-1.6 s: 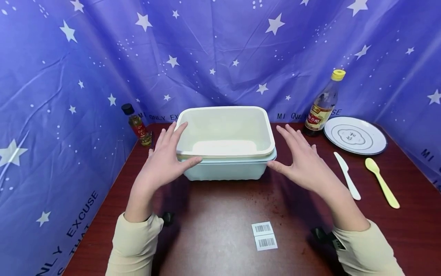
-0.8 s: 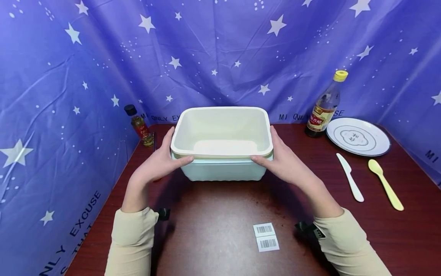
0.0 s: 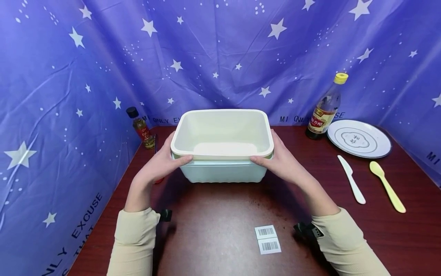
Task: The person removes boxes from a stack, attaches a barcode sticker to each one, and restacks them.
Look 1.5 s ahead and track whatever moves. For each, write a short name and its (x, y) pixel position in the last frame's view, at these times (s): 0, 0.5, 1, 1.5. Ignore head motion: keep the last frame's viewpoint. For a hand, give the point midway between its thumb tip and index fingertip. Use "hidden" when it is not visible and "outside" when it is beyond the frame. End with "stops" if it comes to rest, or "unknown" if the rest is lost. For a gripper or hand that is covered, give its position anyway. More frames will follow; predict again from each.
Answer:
white plastic box: (223, 137) (222, 129) (224, 119) (237, 109)
left hand: (191, 142) (185, 134) (183, 127) (188, 123)
right hand: (258, 142) (265, 133) (273, 127) (292, 125)

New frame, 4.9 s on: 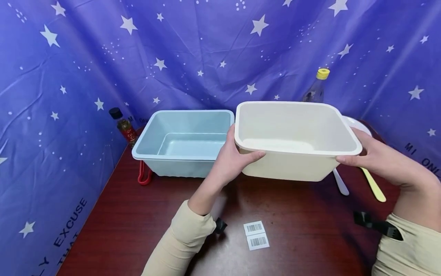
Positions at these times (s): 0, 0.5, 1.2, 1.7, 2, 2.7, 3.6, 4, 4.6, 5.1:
barcode sticker: (254, 228) (254, 228) (254, 228) (254, 228) (254, 228) (254, 228) (247, 214) (245, 206) (246, 194) (248, 196)
barcode sticker: (258, 242) (258, 242) (258, 242) (258, 242) (258, 242) (258, 242) (246, 226) (248, 216) (252, 204) (253, 206)
blue sticker backing paper: (256, 235) (256, 235) (256, 235) (256, 235) (256, 235) (256, 235) (247, 220) (247, 211) (250, 201) (251, 203)
left hand: (257, 136) (262, 138) (260, 146) (254, 167) (248, 187) (243, 211) (247, 216) (248, 207) (252, 194) (252, 192)
right hand: (340, 142) (337, 146) (339, 152) (356, 137) (328, 149) (266, 210) (258, 215) (253, 208) (253, 197) (253, 197)

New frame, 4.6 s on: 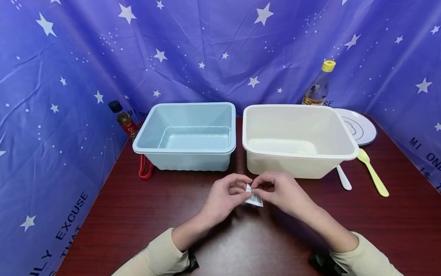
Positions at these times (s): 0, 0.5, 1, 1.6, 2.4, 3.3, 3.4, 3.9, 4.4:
barcode sticker: (249, 189) (251, 192) (262, 188) (260, 202) (265, 197) (288, 182) (293, 180) (308, 171) (309, 167)
barcode sticker: (255, 199) (255, 202) (253, 206) (246, 219) stops
blue sticker backing paper: (252, 196) (254, 199) (254, 196) (249, 212) stops
left hand: (254, 190) (255, 188) (251, 191) (258, 194) (260, 194) (282, 184) (287, 184) (304, 181) (305, 177)
right hand: (256, 193) (256, 193) (269, 184) (266, 194) (266, 195) (303, 185) (307, 184) (320, 176) (321, 174)

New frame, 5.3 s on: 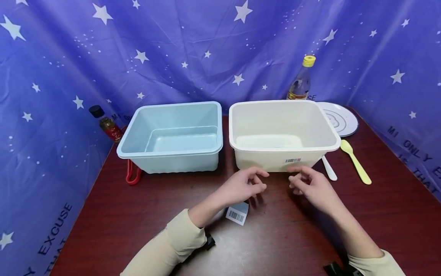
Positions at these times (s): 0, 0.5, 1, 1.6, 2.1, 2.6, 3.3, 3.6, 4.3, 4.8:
barcode sticker: (236, 216) (236, 216) (236, 216) (236, 216) (234, 201) (234, 187) (233, 189) (232, 193) stops
blue sticker backing paper: (238, 210) (238, 210) (238, 210) (238, 209) (234, 195) (233, 180) (233, 183) (232, 186) (230, 185) (226, 185)
left hand: (272, 182) (242, 184) (228, 188) (237, 206) (234, 191) (230, 178) (232, 178) (231, 179) (233, 180) (224, 178)
right hand: (292, 175) (268, 194) (251, 194) (248, 197) (247, 191) (242, 178) (235, 188) (233, 193) (235, 197) (236, 199)

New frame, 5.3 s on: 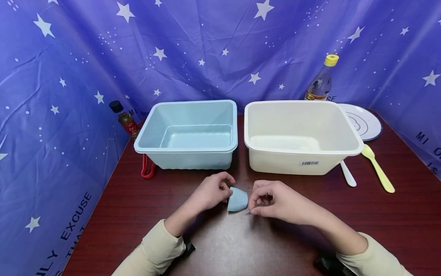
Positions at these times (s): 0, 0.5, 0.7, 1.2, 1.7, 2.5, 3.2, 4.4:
barcode sticker: (250, 211) (254, 205) (254, 203) (246, 186) (242, 176) (208, 171) (191, 162) (192, 159)
left hand: (236, 189) (245, 198) (250, 201) (243, 184) (237, 176) (204, 173) (190, 170) (197, 172)
right hand: (255, 214) (257, 204) (257, 202) (259, 183) (254, 179) (220, 175) (201, 172) (216, 175)

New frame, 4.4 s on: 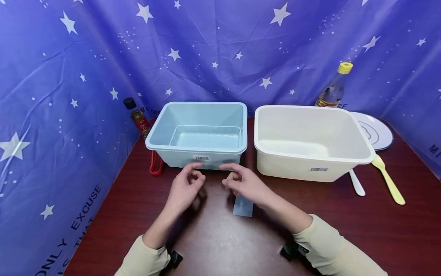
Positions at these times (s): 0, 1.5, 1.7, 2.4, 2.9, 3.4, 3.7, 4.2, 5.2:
white plastic box: (309, 143) (309, 143) (309, 143) (312, 143) (311, 143) (317, 137) (324, 131) (330, 118) (292, 96)
barcode sticker: (318, 169) (318, 169) (318, 169) (318, 169) (318, 169) (325, 166) (332, 164) (334, 161) (295, 146)
left hand: (206, 172) (271, 150) (274, 147) (274, 139) (273, 139) (273, 137) (275, 133) (271, 125) (225, 110)
right hand: (225, 176) (338, 120) (369, 115) (368, 144) (362, 148) (367, 142) (381, 136) (397, 131) (360, 115)

